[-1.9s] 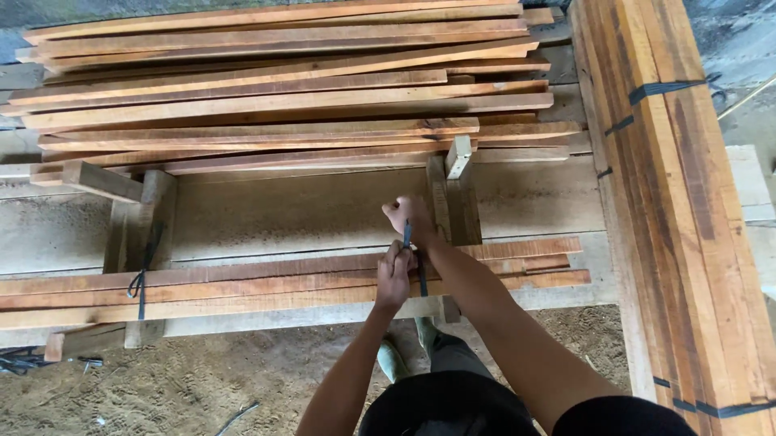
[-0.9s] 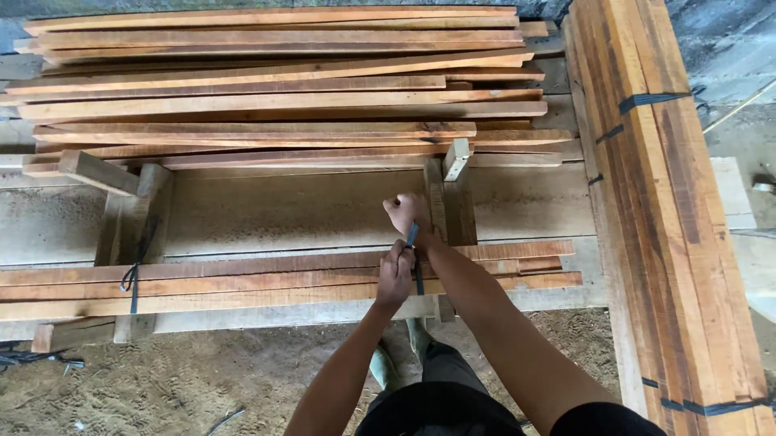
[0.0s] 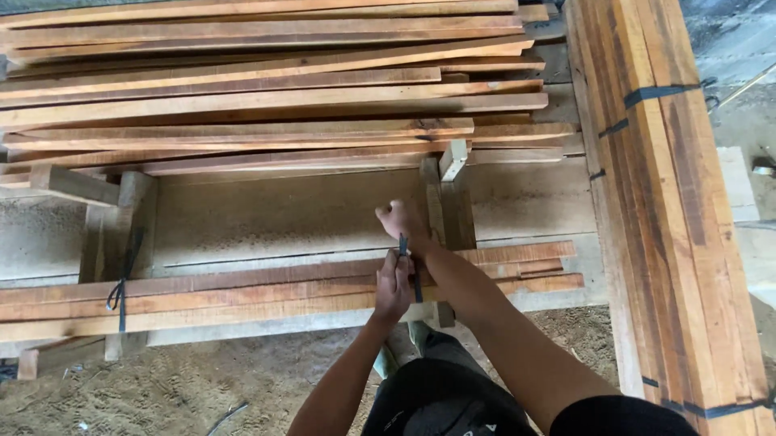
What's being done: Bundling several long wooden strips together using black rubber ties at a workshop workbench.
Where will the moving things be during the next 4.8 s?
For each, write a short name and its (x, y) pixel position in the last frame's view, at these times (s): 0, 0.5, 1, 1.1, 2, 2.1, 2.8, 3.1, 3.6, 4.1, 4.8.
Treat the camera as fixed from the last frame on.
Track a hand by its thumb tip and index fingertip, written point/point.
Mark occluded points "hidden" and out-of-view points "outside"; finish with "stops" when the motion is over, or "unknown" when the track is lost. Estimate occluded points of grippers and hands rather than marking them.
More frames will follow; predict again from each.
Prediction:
left hand: (399, 257)/(410, 265) (402, 260)/(412, 270) (394, 249)/(406, 262) (397, 250)/(408, 263) (397, 252)/(410, 264) (399, 253)/(411, 263) (405, 241)/(406, 255) (397, 232)/(402, 241) (403, 260)/(401, 252) (403, 251)/(403, 252) (423, 249)/(413, 250)
right hand: (381, 210)/(390, 220) (386, 211)/(396, 222) (381, 217)/(386, 221) (381, 212)/(386, 221) (380, 215)/(388, 223) (377, 217)/(388, 222) (432, 220)/(432, 220) (433, 284)/(425, 261) (425, 275)/(427, 277) (424, 278)/(434, 284) (454, 249)/(454, 263)

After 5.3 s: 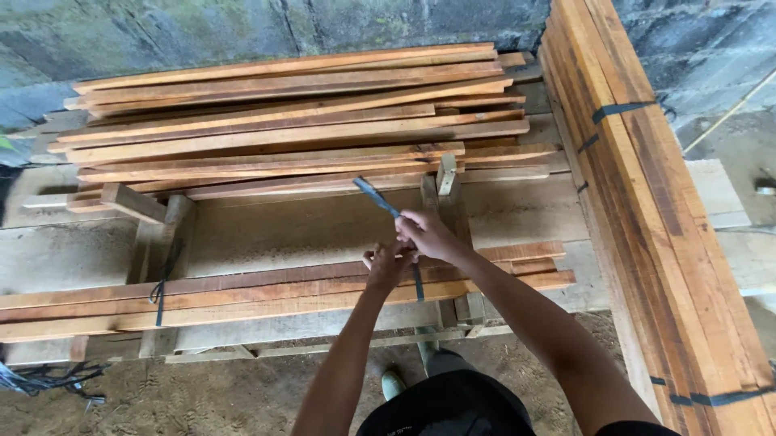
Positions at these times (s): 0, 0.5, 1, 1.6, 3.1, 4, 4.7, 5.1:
left hand: (415, 256)/(409, 252) (418, 254)/(410, 248) (416, 255)/(404, 260) (413, 271)/(402, 264) (416, 265)/(403, 257) (407, 272)/(402, 273) (405, 267)/(402, 276) (408, 267)/(399, 279)
right hand: (398, 219)/(399, 232) (416, 238)/(414, 229) (413, 260)/(408, 247) (415, 265)/(407, 260) (410, 254)/(412, 258) (408, 249)/(413, 247) (395, 234)/(413, 241) (394, 234)/(407, 244)

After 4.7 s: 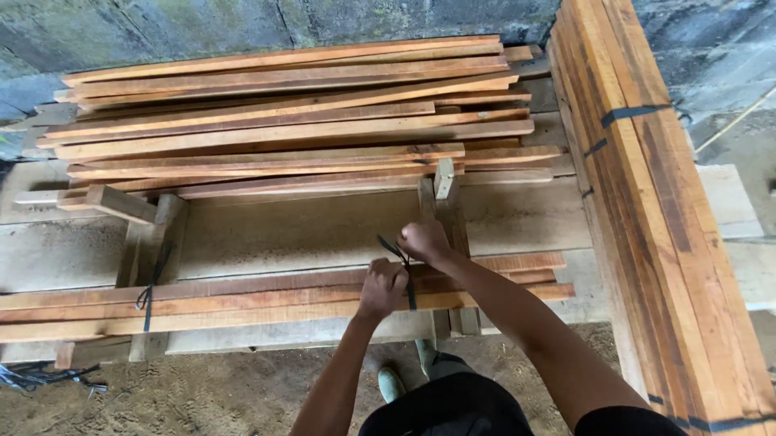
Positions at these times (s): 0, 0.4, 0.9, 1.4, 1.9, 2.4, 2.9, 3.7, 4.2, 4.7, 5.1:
bundle of long wooden strips: (273, 298) (273, 298) (268, 314) (278, 311) (264, 320) (262, 320) (272, 313) (275, 281) (288, 274) (273, 275) (271, 273)
black rubber tie: (406, 265) (403, 262) (408, 294) stops
left hand: (405, 273)/(401, 282) (407, 274)/(398, 286) (347, 282)/(335, 287) (278, 299)/(269, 273) (267, 316)/(269, 286) (212, 333)/(198, 296) (198, 324)/(207, 305) (205, 296)/(205, 259) (296, 290)/(289, 248) (229, 296)/(222, 256) (222, 294)/(214, 261)
right hand: (396, 237)/(414, 244) (395, 236)/(408, 246) (385, 240)/(407, 243) (306, 295)/(326, 267) (284, 321)/(289, 284) (374, 347)/(374, 287) (410, 321)/(384, 279) (412, 290)/(401, 244) (310, 288)/(313, 253) (388, 288)/(384, 242) (391, 282)/(392, 245)

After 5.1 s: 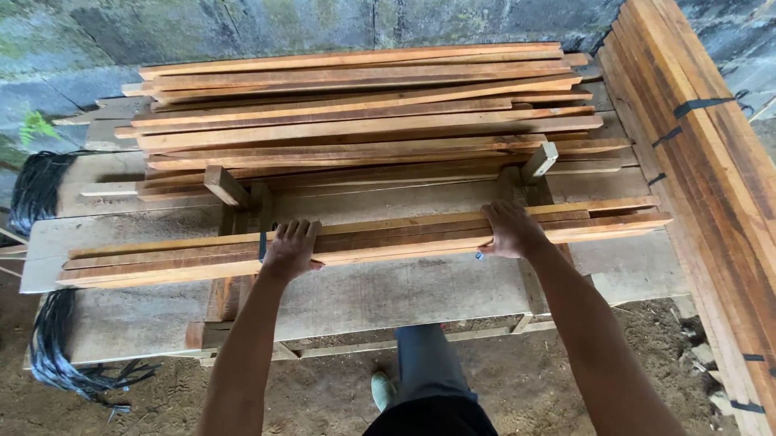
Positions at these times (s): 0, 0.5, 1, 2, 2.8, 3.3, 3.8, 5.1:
left hand: (316, 266)/(316, 229) (318, 263)/(316, 227) (316, 266)/(313, 228) (443, 254)/(436, 214) (451, 249)/(455, 208) (454, 248)/(451, 211) (457, 249)/(454, 212) (488, 247)/(490, 210)
right hand: (484, 249)/(484, 213) (483, 247)/(484, 211) (483, 247)/(485, 211) (483, 245)/(479, 211) (576, 235)/(576, 200) (573, 235)/(581, 206) (547, 239)/(552, 201) (547, 244)/(548, 205)

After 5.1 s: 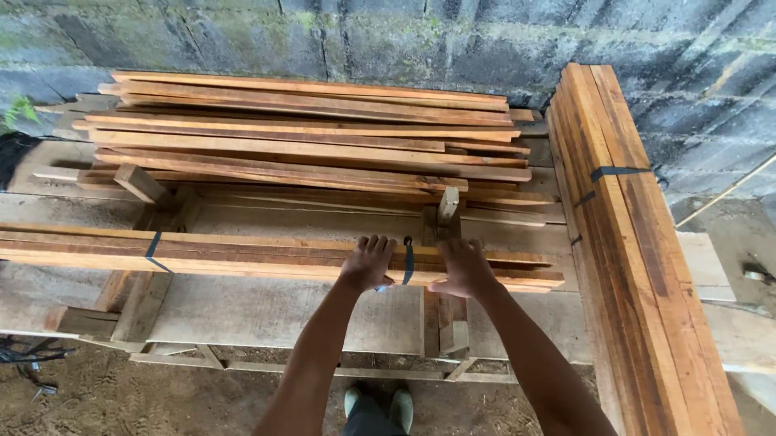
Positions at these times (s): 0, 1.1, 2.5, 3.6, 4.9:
bundle of long wooden strips: (267, 258) (270, 265) (268, 261) (262, 259) (183, 265)
left hand: (386, 284)/(390, 246) (371, 285)/(383, 243) (254, 277)/(257, 241) (206, 271)/(212, 234) (67, 274)/(47, 234)
right hand: (431, 289)/(441, 249) (403, 289)/(404, 248) (294, 279)/(298, 248) (261, 277)/(285, 245) (116, 271)/(137, 243)

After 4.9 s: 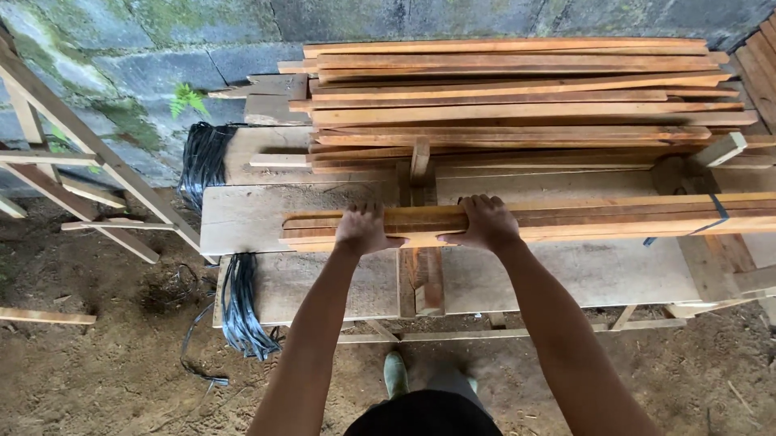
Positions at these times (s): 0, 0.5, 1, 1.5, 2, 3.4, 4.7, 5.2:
bundle of long wooden strips: (570, 220) (573, 225) (571, 223) (573, 224) (580, 222) (577, 221) (592, 218) (581, 217)
left hand: (403, 246)/(376, 209) (348, 253)/(350, 209) (349, 250)/(350, 212) (310, 238)/(300, 218) (274, 216)/(290, 214) (340, 214)/(320, 201) (497, 220)/(465, 205) (513, 241)/(505, 201)
right hand: (446, 238)/(465, 209) (460, 248)/(458, 205) (456, 246)/(459, 208) (422, 249)/(437, 211) (396, 251)/(413, 213) (392, 242)/(408, 206) (580, 238)/(581, 194) (635, 235)/(648, 196)

